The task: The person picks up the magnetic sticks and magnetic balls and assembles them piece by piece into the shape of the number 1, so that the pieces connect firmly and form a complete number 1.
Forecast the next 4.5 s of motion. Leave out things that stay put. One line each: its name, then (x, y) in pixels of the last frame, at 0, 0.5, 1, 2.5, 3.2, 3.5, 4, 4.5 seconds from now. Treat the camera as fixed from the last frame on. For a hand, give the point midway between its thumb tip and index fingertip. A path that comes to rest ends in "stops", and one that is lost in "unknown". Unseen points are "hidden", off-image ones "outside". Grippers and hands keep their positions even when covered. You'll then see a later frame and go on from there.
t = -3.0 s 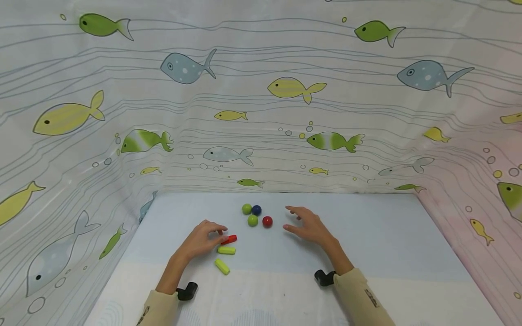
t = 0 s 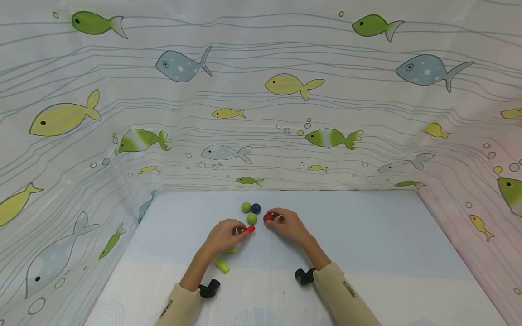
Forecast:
red magnetic stick: (248, 230) (256, 227) (261, 226) (280, 224) (287, 218) stops
red magnetic ball: (268, 218) (268, 217) (269, 217) (282, 212) (287, 206) stops
left hand: (243, 234) (252, 230) (256, 230) (269, 229) (263, 230) (260, 229) (252, 224) (246, 219)
right hand: (262, 219) (262, 218) (263, 218) (277, 211) (282, 206) stops

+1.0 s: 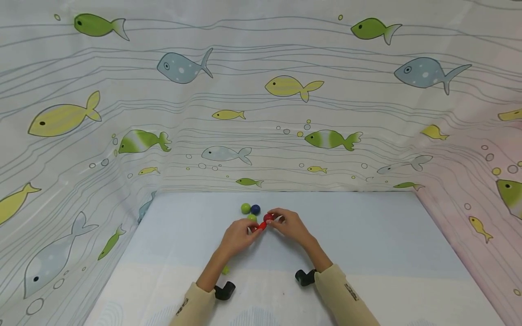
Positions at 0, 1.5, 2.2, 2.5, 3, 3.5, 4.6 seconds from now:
red magnetic stick: (260, 227) (280, 226) (287, 220) stops
red magnetic ball: (268, 218) (281, 213) (287, 207) stops
left hand: (255, 231) (269, 230) (263, 231) (259, 231) (252, 225) (246, 220) (248, 221)
right hand: (263, 219) (276, 212) (282, 207) stops

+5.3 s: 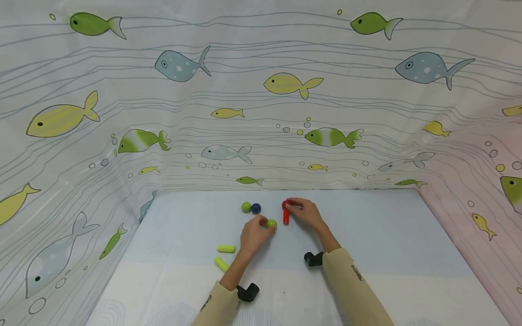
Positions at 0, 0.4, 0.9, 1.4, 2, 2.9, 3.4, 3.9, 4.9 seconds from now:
green magnetic ball: (272, 224) (279, 228) stops
left hand: (267, 226) (275, 230) (279, 229) (279, 228) (279, 227) (279, 227) (275, 228) (263, 233) (228, 249)
right hand: (283, 204) (283, 204) (283, 204) (284, 203) (285, 210) (279, 220) stops

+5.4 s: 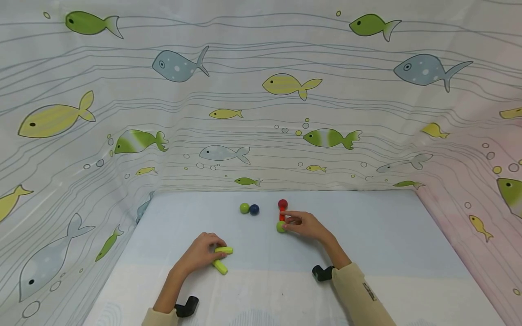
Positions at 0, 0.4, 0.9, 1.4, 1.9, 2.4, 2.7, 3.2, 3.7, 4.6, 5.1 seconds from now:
yellow-green magnetic stick: (224, 250) (227, 249) (237, 247) (254, 243) (267, 240) (275, 237) (277, 236) (278, 235) (282, 238) stops
left hand: (221, 253) (224, 254) (235, 251) (251, 246) (265, 244) (273, 241) (273, 240) (274, 239) (277, 241) (276, 238) (262, 221)

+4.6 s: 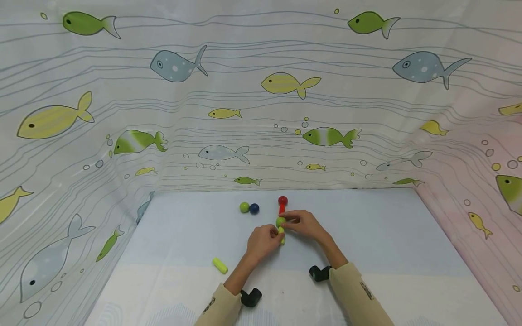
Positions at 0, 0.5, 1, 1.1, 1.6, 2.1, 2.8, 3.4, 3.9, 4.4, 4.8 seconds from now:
dark blue magnetic ball: (254, 208) (254, 208) (254, 208) (254, 208) (254, 208) (255, 209) (260, 215) (265, 224) (272, 239) (276, 250) (279, 250)
left hand: (276, 237) (262, 220) (252, 208) (251, 206) (249, 207) (251, 209) (255, 216) (260, 225) (268, 242) (272, 252) (274, 252)

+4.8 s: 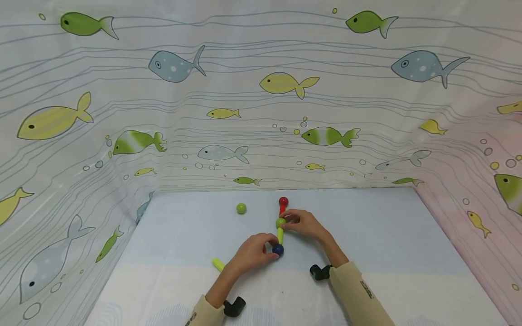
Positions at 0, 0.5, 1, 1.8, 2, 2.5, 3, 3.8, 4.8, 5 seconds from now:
green magnetic ball: (281, 223) (280, 222) (280, 219) (280, 212) stops
yellow-green magnetic stick: (281, 235) (281, 235) (280, 231) (280, 224) stops
dark blue magnetic ball: (278, 250) (279, 248) (279, 244) (279, 235) stops
left hand: (274, 252) (275, 251) (275, 246) (275, 238) (276, 238) (268, 242) (252, 253) (221, 266) (218, 270) (221, 271)

